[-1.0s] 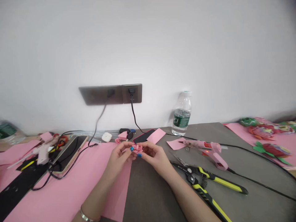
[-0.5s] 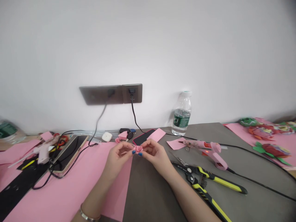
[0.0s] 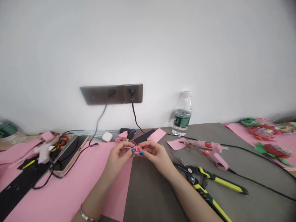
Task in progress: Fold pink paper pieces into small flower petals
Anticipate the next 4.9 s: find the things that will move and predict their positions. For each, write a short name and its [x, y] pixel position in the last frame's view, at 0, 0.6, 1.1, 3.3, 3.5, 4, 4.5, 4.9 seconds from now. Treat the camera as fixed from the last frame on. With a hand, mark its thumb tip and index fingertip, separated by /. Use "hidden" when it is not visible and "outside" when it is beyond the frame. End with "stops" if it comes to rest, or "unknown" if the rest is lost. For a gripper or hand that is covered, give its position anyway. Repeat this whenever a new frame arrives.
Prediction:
small pink paper flower: [137, 150] [139, 153] [136, 147] [120, 140] stops
pink paper sheet: [114, 179] [114, 179] [114, 179] [112, 175] [117, 185] [146, 188] [144, 165] [145, 162]
left hand: [135, 149]/[134, 148] [137, 154]/[139, 154] [124, 143]/[124, 144] [102, 177]/[90, 164] [115, 185]/[113, 176] [136, 177]/[139, 167] [137, 154]/[139, 149] [135, 152]/[137, 150]
right hand: [139, 152]/[139, 148] [140, 153]/[143, 154] [139, 149]/[139, 145] [139, 181]/[133, 171] [140, 194]/[138, 172] [160, 185]/[151, 175] [157, 153]/[150, 157] [161, 152]/[151, 149]

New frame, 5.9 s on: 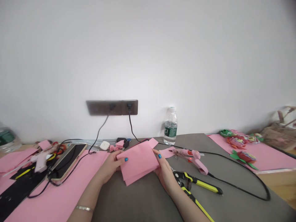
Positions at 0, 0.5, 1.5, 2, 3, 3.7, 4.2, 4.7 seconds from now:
pink paper sheet: [138, 163] [135, 171] [136, 177] [136, 177] [136, 179] stops
left hand: [130, 159]/[128, 158] [125, 162]/[130, 167] [135, 170]/[136, 174] [134, 171]/[133, 175] [132, 162]/[122, 168] [128, 154]/[128, 159] [129, 155]/[130, 154] [127, 155]/[130, 160]
right hand: [158, 153]/[149, 150] [144, 165]/[142, 160] [147, 161]/[148, 172] [147, 160]/[148, 173] [148, 160]/[150, 173] [147, 162]/[149, 175] [147, 161]/[142, 167] [149, 160]/[146, 170]

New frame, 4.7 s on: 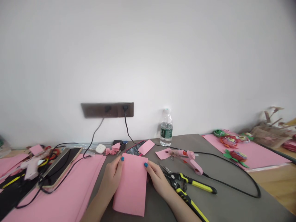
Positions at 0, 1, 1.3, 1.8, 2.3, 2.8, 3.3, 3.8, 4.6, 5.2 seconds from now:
pink paper sheet: [131, 184] [132, 203] [129, 208] [124, 208] [129, 204] [136, 185] [131, 203] [129, 202] [129, 202] [128, 199]
small pink paper rectangle: [146, 147] [146, 147] [146, 147] [146, 147] [146, 147] [146, 147] [146, 147] [146, 147] [152, 156] [152, 157]
left hand: [123, 158]/[127, 163] [134, 184]/[123, 188] [131, 189]/[122, 189] [124, 187]/[116, 186] [128, 183]/[117, 185] [107, 165]/[109, 177] [134, 182]/[128, 189] [132, 180]/[125, 187] [131, 180]/[125, 187] [129, 173]/[127, 183]
right hand: [145, 162]/[142, 173] [142, 169]/[149, 179] [137, 186]/[139, 188] [139, 178]/[141, 178] [138, 171]/[144, 181] [146, 161]/[151, 171] [143, 166]/[139, 157] [138, 169]/[139, 159] [141, 166]/[141, 162] [136, 175]/[132, 166]

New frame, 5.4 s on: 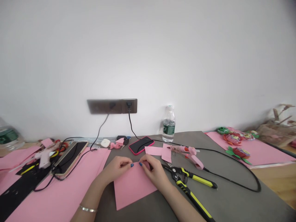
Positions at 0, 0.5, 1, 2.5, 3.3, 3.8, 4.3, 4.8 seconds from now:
pink paper sheet: [134, 185] [133, 184] [129, 176] [130, 176] [130, 177] [130, 177] [127, 157] [133, 156]
left hand: [133, 164]/[132, 172] [131, 164]/[134, 169] [127, 158]/[127, 165] [128, 157]/[132, 157] [128, 159]/[128, 164] [129, 158]/[129, 164] [118, 146]/[119, 149] [123, 147]/[125, 150]
right hand: [142, 164]/[139, 165] [146, 164]/[143, 165] [138, 156]/[136, 160] [142, 157]/[136, 157] [139, 154]/[139, 155] [138, 156]/[138, 156] [135, 156]/[133, 154] [137, 154]/[133, 153]

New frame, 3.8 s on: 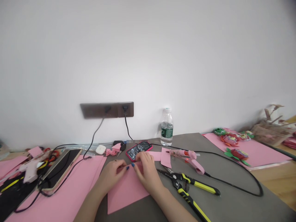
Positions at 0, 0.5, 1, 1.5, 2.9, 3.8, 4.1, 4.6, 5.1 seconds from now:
pink paper sheet: [127, 188] [124, 165] [131, 163] [128, 165] [129, 194] [129, 156] [131, 161] [126, 159] [132, 169]
left hand: [127, 166]/[126, 172] [114, 153]/[116, 156] [120, 154]/[122, 157] [118, 155]/[120, 161] [125, 176]/[118, 180] [115, 154]/[115, 146] [133, 166]/[127, 147] [116, 156]/[118, 152] [129, 161]/[124, 150]
right hand: [136, 164]/[136, 163] [132, 164]/[130, 161] [134, 162]/[131, 160] [135, 160]/[130, 162] [138, 160]/[144, 167] [134, 161]/[139, 168] [128, 172]/[131, 173] [139, 156]/[137, 156] [129, 171]/[126, 164]

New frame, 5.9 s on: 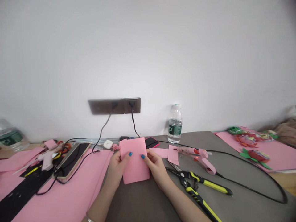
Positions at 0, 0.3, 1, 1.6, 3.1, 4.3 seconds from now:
pink paper sheet: [135, 160] [136, 161] [137, 161] [138, 167] [139, 189] [130, 195]
left hand: [132, 152]/[132, 151] [127, 149]/[131, 152] [128, 150]/[132, 152] [130, 153]/[132, 160] [126, 170]/[123, 175] [132, 172]/[120, 176]
right hand: [142, 155]/[139, 156] [142, 155]/[141, 156] [144, 153]/[142, 156] [149, 150]/[149, 157] [144, 160]/[153, 165] [136, 168]/[136, 169]

